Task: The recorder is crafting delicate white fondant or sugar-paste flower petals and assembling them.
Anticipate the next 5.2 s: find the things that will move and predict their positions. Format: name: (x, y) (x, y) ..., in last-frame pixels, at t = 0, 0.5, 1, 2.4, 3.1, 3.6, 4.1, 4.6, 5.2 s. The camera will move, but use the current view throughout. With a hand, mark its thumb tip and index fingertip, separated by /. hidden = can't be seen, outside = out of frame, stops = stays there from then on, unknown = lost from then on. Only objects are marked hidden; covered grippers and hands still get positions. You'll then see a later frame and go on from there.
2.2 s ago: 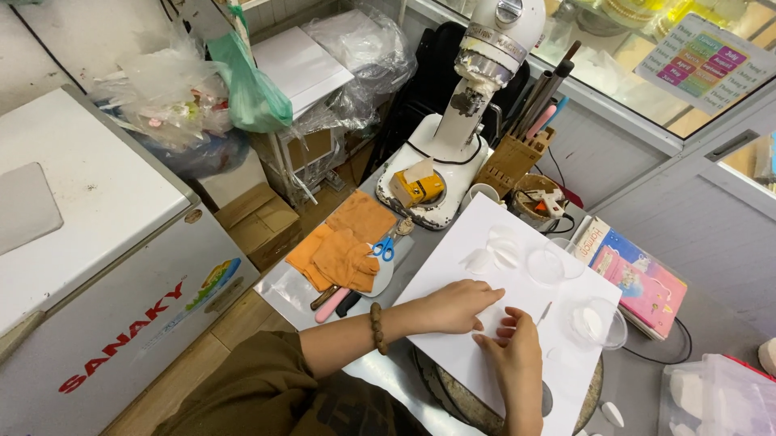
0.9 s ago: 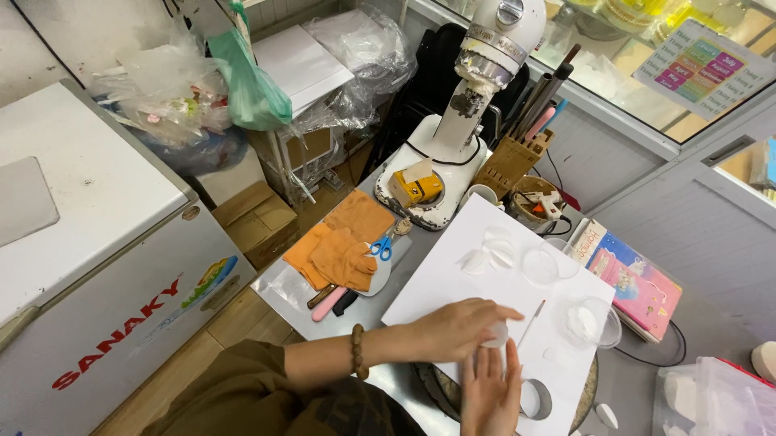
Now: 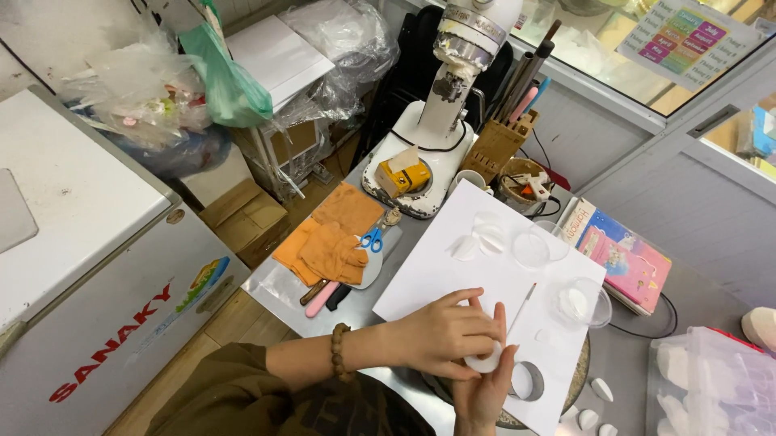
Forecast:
white fondant petal: (484, 357) (489, 359) (485, 369) (482, 344) (475, 337) (476, 336) (471, 345) stops
left hand: (478, 373)/(483, 347) (475, 384)/(472, 359) (473, 392)/(473, 363) (473, 338)/(471, 326) (477, 343)/(470, 330) (472, 337)/(476, 317) (470, 346)/(461, 336) (470, 334)/(464, 326) (471, 334)/(475, 335)
right hand: (517, 343)/(494, 305) (506, 373)/(489, 340) (502, 381)/(491, 352) (484, 352)/(487, 344) (471, 340)/(478, 338) (474, 338)/(479, 337) (474, 353)/(479, 347) (482, 350)/(490, 345) (482, 343)/(488, 340)

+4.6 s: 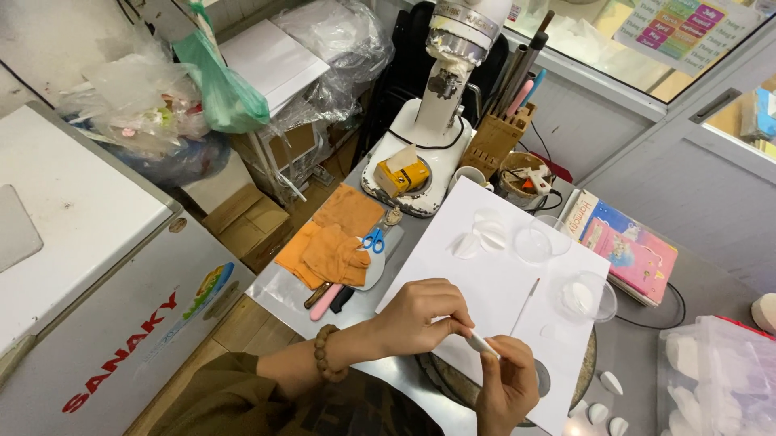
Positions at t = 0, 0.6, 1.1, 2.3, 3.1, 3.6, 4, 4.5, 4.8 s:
thin white paintbrush: (524, 308) (524, 308) (524, 308) (524, 308) (524, 308) (524, 308) (524, 308) (504, 315) (524, 338)
white fondant petal: (481, 344) (479, 340) (476, 344) (476, 349) (481, 344) (481, 345) (444, 297) (442, 292) (454, 301)
left hand: (471, 331)/(465, 323) (472, 331)/(476, 332) (463, 334)/(472, 337) (457, 324)/(468, 333) (465, 363)/(503, 334) (469, 362)/(493, 329) (439, 319)/(462, 284) (436, 320)/(478, 279) (442, 328)/(489, 282)
right hand: (485, 346)/(493, 340) (485, 339)/(490, 336) (474, 343)/(480, 337) (476, 350)/(480, 340) (483, 344)/(511, 318) (485, 348)/(503, 341) (529, 306)/(544, 304) (517, 307)/(523, 292) (540, 315)/(542, 300)

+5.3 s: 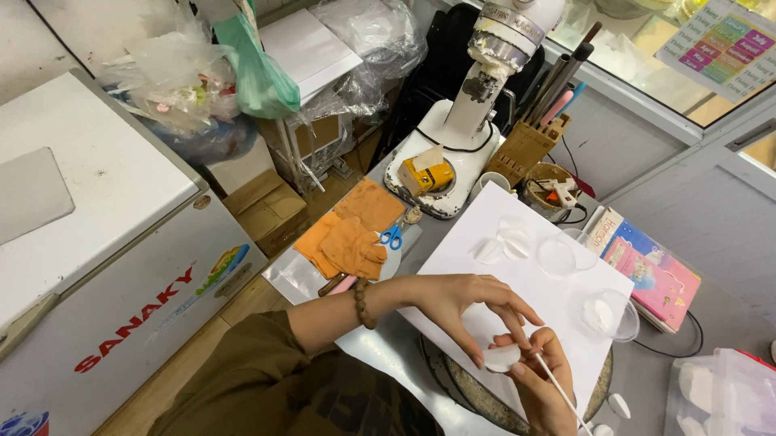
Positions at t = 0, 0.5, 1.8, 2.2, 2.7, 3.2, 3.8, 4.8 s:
thin white paintbrush: (559, 389) (530, 376) (532, 373) (534, 374) (542, 377) (535, 373) (563, 387) (586, 388)
white fondant petal: (501, 357) (490, 359) (495, 338) (497, 342) (506, 353) (515, 370) (511, 388) (516, 368)
left hand: (477, 369)/(535, 321) (481, 350)/(489, 342) (490, 325)/(503, 311) (492, 325)/(486, 305) (500, 342)/(510, 330) (498, 349)/(515, 354) (486, 394)/(508, 378) (490, 381)/(505, 360)
right hand: (516, 363)/(531, 347) (503, 368)/(524, 366) (505, 343)/(521, 346) (507, 344)/(522, 346) (516, 353)/(532, 355) (542, 376)/(529, 366) (529, 388)/(540, 381) (535, 402)/(545, 389)

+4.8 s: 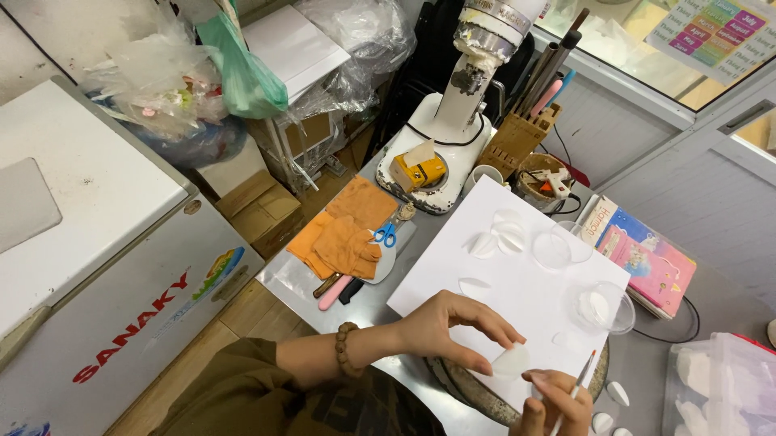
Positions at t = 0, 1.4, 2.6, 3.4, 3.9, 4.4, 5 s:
thin white paintbrush: (577, 388) (627, 241) (586, 346) (583, 349) (576, 361) (568, 358) (559, 381)
white fondant petal: (510, 362) (472, 299) (520, 302) (513, 318) (515, 329) (531, 362) (519, 370)
left hand: (485, 376)/(499, 354) (456, 286)/(471, 287) (501, 307)/(517, 287) (504, 335)/(554, 274) (505, 347)/(559, 288) (513, 373)/(558, 319) (480, 313)/(473, 301)
right hand: (532, 394)/(542, 381) (602, 235)/(596, 240) (577, 333)/(583, 328) (583, 339)/(572, 331) (569, 348)/(557, 343) (561, 375)/(555, 360) (533, 376)/(535, 374)

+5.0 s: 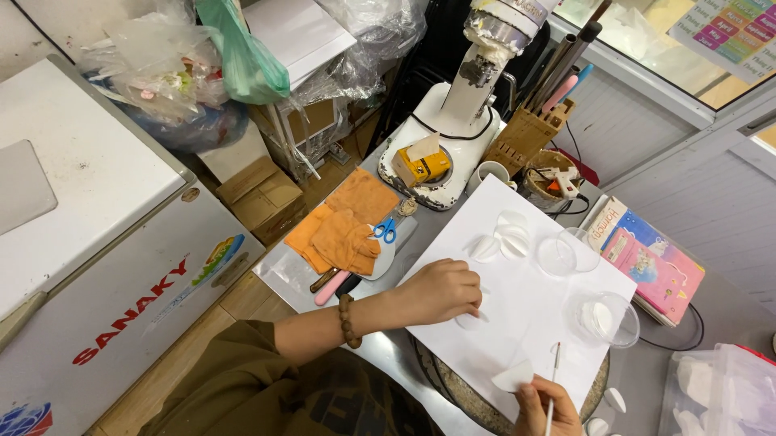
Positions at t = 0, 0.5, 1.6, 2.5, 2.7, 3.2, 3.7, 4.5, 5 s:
thin white paintbrush: (553, 390) (529, 388) (529, 395) (536, 399) (539, 394) (588, 379) (527, 354) (542, 364) (548, 371)
white fondant petal: (513, 377) (495, 354) (500, 360) (493, 378) (493, 375) (547, 359) (517, 342) (506, 334) (512, 340)
white fondant petal: hidden (476, 293) (476, 293) (476, 293) (476, 293) (477, 281) (491, 274) hidden hidden
left hand: (474, 320)/(468, 308) (494, 343)/(476, 342) (496, 360)/(480, 353) (489, 379)/(492, 348) (485, 371)/(489, 349) (480, 295)/(469, 273) (485, 287)/(474, 266) (498, 326)/(498, 315) (500, 323)/(503, 320)
right hand: (526, 384)/(528, 382) (502, 362)/(509, 360) (509, 362)/(511, 363) (504, 377)/(512, 378) (506, 376)/(515, 371) (564, 352)/(575, 358) (505, 327)/(511, 322) (513, 338)/(523, 328) (529, 343)/(526, 337)

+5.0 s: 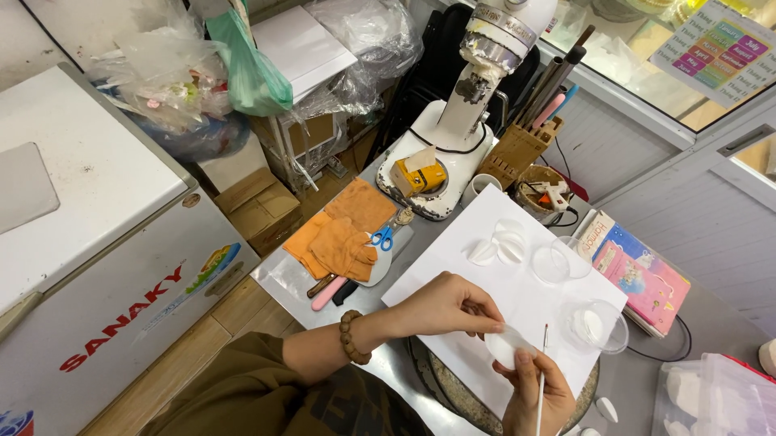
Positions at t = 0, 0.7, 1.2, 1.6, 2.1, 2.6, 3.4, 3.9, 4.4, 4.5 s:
thin white paintbrush: (542, 379) (552, 385) (554, 393) (539, 391) (535, 375) (559, 393) (593, 343) (591, 257) (537, 384) (534, 381)
white fondant petal: (508, 348) (526, 353) (529, 356) (508, 353) (516, 375) (520, 387) (493, 344) (482, 334) (500, 345) (503, 352)
white fondant petal: hidden (468, 319) (488, 321) (506, 349) (515, 373) (520, 384) (494, 340) (481, 329) (497, 340) (500, 348)
left hand: (497, 329)/(499, 327) (479, 317)/(466, 300) (492, 313)/(492, 310) (499, 332)/(503, 334) (501, 358)/(513, 361) (492, 400)/(509, 395) (474, 352)/(490, 333) (464, 336)/(477, 323) (476, 325)/(493, 328) (480, 331)/(496, 335)
right hand: (524, 351)/(521, 346) (534, 359)/(532, 355) (537, 360)/(539, 362) (520, 356)/(524, 351) (555, 395)/(529, 384) (530, 384)/(537, 379) (627, 331)/(618, 319) (582, 244)/(585, 256) (560, 411)/(570, 398) (557, 408)/(569, 396)

